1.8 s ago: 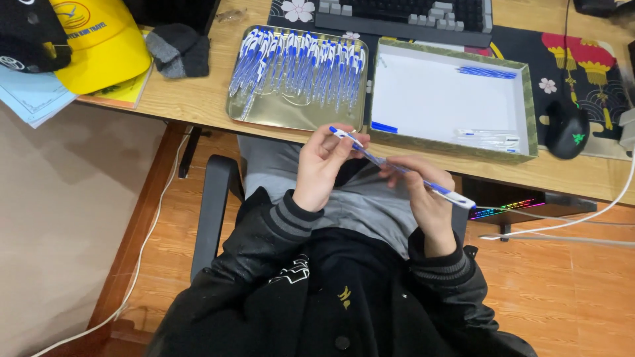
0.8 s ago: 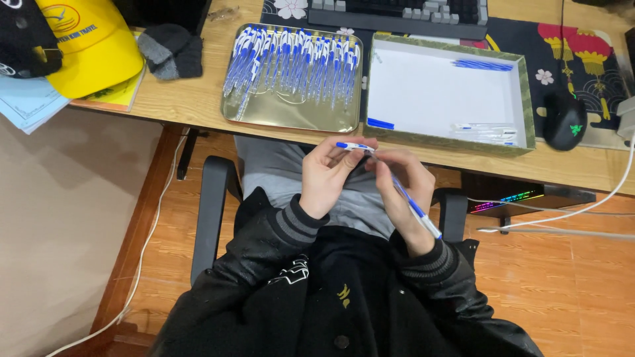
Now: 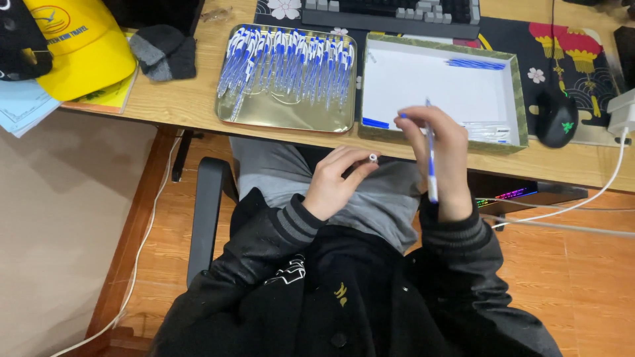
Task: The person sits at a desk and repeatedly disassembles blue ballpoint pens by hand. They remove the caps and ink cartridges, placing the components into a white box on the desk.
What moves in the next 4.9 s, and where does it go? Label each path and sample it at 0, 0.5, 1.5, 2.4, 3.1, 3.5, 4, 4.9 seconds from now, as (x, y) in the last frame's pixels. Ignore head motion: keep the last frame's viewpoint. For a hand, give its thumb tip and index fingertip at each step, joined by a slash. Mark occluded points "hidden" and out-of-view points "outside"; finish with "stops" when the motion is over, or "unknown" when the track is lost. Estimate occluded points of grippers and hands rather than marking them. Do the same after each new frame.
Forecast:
blue and white ballpoint pen: (431, 152) (397, 137) (403, 166) (467, 132) (505, 115) (494, 138) (493, 139) (443, 143)
clear pen barrel with white clip: (372, 159) (376, 160) (365, 157) (451, 64) (491, 113) (470, 121) (471, 118) (475, 110)
blue pen push cap: (403, 116) (374, 119) hidden (377, 124) stops
blue ink refill: hidden hidden hidden (385, 134) (375, 122) (376, 119) (375, 119) (386, 130)
left hand: (376, 162)/(377, 154) (378, 166)/(380, 155) (332, 130)/(340, 126) (369, 160)/(375, 153) (363, 151)/(368, 148) (363, 151)/(367, 146) (363, 150)/(369, 148) (370, 157)/(373, 151)
right hand: (397, 118)/(401, 115) (373, 124)/(367, 115) (366, 140)/(358, 132) (430, 78)/(425, 77) (509, 100)/(492, 100) (481, 123)/(480, 124) (500, 122)/(485, 117) (401, 121)/(389, 111)

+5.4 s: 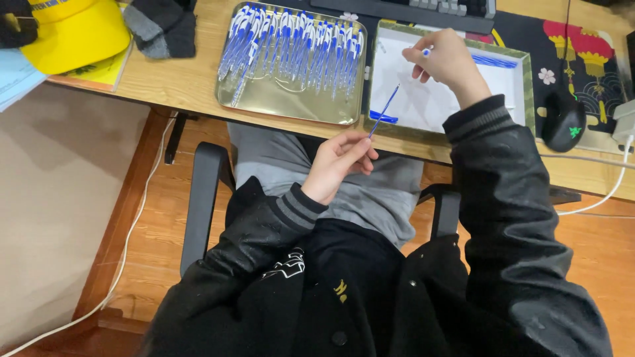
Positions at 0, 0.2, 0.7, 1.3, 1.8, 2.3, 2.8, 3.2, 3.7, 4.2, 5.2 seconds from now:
blue and white ballpoint pen: (428, 52) (404, 40) (410, 49) (445, 96) (493, 78) (493, 99) (498, 113) (513, 116) (489, 176) (474, 177) (415, 200)
clear pen barrel with white clip: (487, 108) (487, 108) (487, 108) (487, 108) (487, 108) (484, 103) (483, 112) (489, 125) stops
blue ink refill: (384, 111) (382, 108) (360, 95) (414, 71) (483, 65) (490, 65) (490, 65) (490, 65) (490, 65) (490, 65) hidden
clear pen barrel with white clip: hidden hidden hidden hidden hidden hidden hidden hidden (264, 64) (421, 153) (372, 151)
blue pen push cap: hidden hidden hidden hidden hidden hidden hidden hidden (287, 32) (468, 145) (352, 148)
left hand: (368, 143)/(373, 142) (365, 141)/(371, 139) (356, 134)/(362, 130) (365, 140)/(372, 130) (357, 138)/(367, 136) (351, 133)/(362, 131) (275, 81)/(270, 75) (269, 76)/(262, 80) (252, 89)/(251, 90) (369, 161)/(374, 157) (381, 157)/(377, 138)
right hand: (405, 49)/(409, 63) (394, 46)/(402, 41) (409, 65)/(398, 49) (417, 79)/(415, 75) (486, 76)/(490, 71) (480, 90)/(476, 91) (485, 103)/(483, 104) (501, 94)/(495, 94) (465, 139)/(457, 137) (456, 139)/(450, 140) (386, 168)/(387, 159)

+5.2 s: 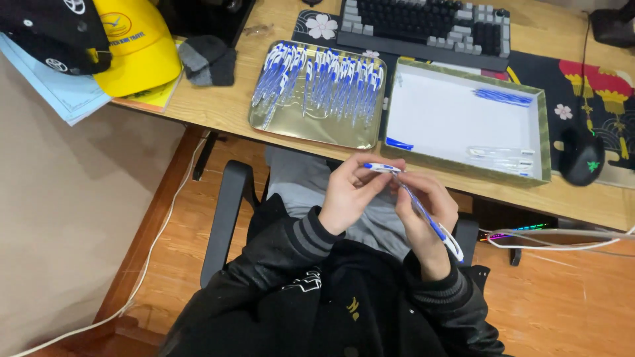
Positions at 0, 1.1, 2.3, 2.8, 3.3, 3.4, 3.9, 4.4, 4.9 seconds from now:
blue and white ballpoint pen: (427, 216) (415, 218) (432, 222) (434, 227) (437, 228) (449, 226) (418, 142) (408, 148) (411, 145)
clear pen barrel with white clip: (387, 169) (402, 170) (408, 173) (397, 176) (400, 188) (400, 188) (404, 189) (408, 198) (406, 194)
blue pen push cap: (368, 166) (369, 173) (372, 175) (370, 174) (415, 190) (426, 188) (395, 129) (393, 136) (395, 139)
left hand: (395, 175)/(391, 157) (390, 175)/(392, 160) (391, 176)/(401, 161) (391, 175)/(396, 163) (401, 192)/(403, 184) (403, 191)/(406, 182) (406, 196)/(408, 188) (408, 205)/(412, 197) (405, 200)/(418, 185)
right hand: (399, 185)/(401, 177) (390, 185)/(395, 175) (405, 184)/(407, 179) (404, 188)/(405, 179) (409, 189)/(405, 183) (429, 188)/(418, 182) (398, 129)/(396, 118) (393, 138)/(393, 129) (395, 135)/(397, 130)

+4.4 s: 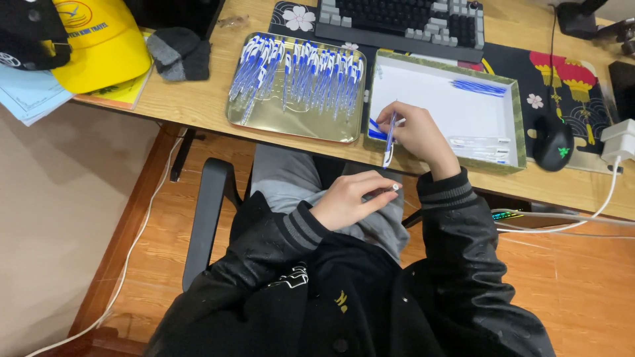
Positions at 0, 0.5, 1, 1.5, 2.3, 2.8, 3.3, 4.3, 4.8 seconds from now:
blue and white ballpoint pen: (391, 138) (394, 136) (429, 132) (401, 178) (524, 149) (452, 96) (406, 65) (529, 91) (503, 108)
clear pen barrel with white clip: (393, 187) (391, 184) (380, 203) (376, 148) (523, 96) (437, 60) (389, 62) (520, 55) (490, 88)
blue ink refill: hidden hidden hidden hidden (397, 149) (386, 134) (366, 116) (497, 76) (469, 114)
left hand: (394, 194)/(397, 186) (391, 190)/(402, 175) (374, 175)/(377, 167) (357, 148)/(364, 146) (379, 174)/(386, 167) (372, 164)/(379, 160) (357, 150)/(365, 145) (370, 160)/(384, 163) (372, 165)/(386, 169)
right hand: (376, 128)/(376, 119) (378, 126)/(380, 121) (407, 103)/(401, 96) (367, 153)/(363, 147) (487, 104)/(486, 107) (416, 69)/(421, 85) (393, 72)/(403, 75) (492, 66)/(492, 81) (485, 101)/(479, 103)

